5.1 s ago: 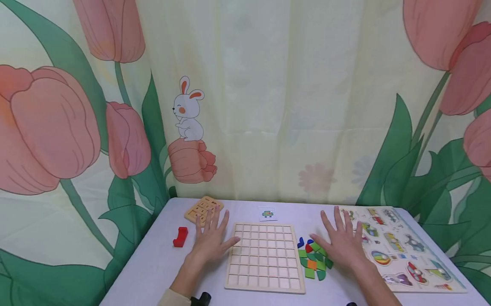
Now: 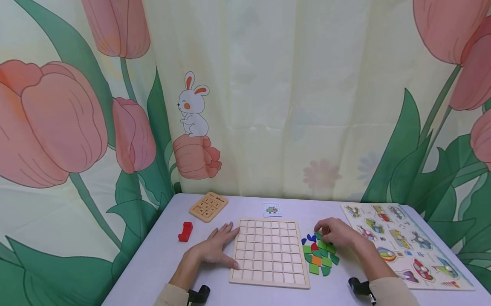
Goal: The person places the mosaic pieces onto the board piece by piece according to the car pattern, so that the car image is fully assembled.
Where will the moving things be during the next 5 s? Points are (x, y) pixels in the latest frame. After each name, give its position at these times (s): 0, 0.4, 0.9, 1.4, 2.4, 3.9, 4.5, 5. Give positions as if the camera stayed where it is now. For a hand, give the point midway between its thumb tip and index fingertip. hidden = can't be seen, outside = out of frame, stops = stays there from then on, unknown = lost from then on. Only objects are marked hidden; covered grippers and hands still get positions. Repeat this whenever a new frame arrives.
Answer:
dark green quarter-circle tile: (318, 235) (319, 235) (298, 220) (270, 230) (257, 238) stops
right hand: (320, 237) (320, 237) (299, 222) (272, 231) (258, 238) (264, 235) (289, 227) (305, 240)

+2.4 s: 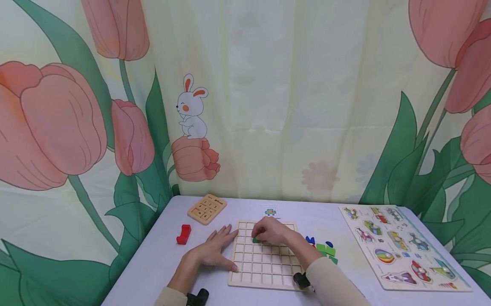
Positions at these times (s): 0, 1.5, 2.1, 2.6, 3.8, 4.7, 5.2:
light green square tile: (306, 251) (306, 251) (306, 251) (306, 251) (304, 249) (289, 231) (273, 234)
right hand: (257, 240) (262, 237) (288, 228) (303, 242) (306, 251) (290, 231) (274, 234)

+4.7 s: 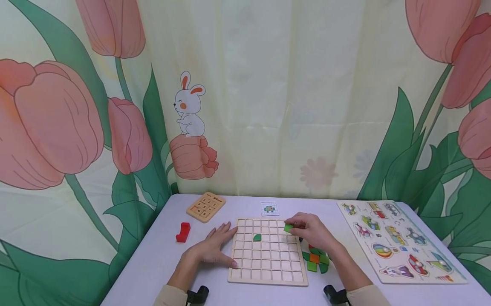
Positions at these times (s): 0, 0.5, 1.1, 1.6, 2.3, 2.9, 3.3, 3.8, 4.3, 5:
light green square tile: (288, 228) (272, 231) (266, 235) stops
right hand: (289, 228) (273, 231) (266, 235) (266, 239) (267, 237) (289, 229) (300, 231) (306, 254) stops

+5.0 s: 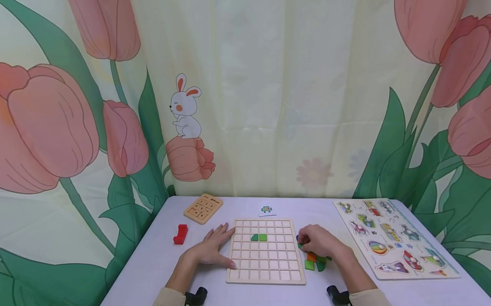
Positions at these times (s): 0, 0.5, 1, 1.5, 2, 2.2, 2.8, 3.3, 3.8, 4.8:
dark green quarter-circle tile: (301, 247) (301, 245) (301, 246) (289, 230) (281, 224) (277, 226) (273, 235) stops
right hand: (304, 250) (303, 248) (303, 249) (291, 232) (284, 224) (278, 225) (273, 235) (271, 236) (270, 237) (271, 240)

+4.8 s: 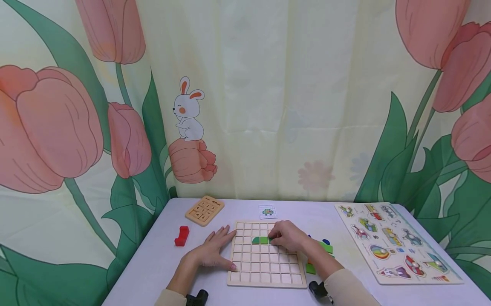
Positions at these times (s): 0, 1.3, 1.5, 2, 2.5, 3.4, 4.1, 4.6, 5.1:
dark green quarter-circle tile: (322, 270) (322, 270) (322, 270) (320, 269) (320, 269) (311, 250) (300, 236) (282, 234) (265, 235)
right hand: (272, 243) (307, 240) (313, 252) (322, 270) (323, 272) (313, 254) (300, 238) (284, 237) (268, 238)

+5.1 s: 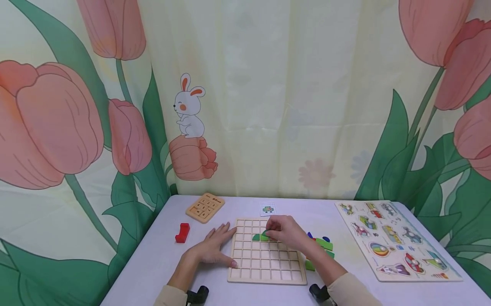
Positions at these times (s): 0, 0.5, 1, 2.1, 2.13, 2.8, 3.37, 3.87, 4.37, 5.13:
dark green quarter-circle tile: (265, 233) (252, 239) (247, 244) stops
right hand: (269, 235) (254, 241) (248, 246) (251, 245) (252, 244) (278, 232) (299, 241) (307, 261) (312, 268) (309, 267)

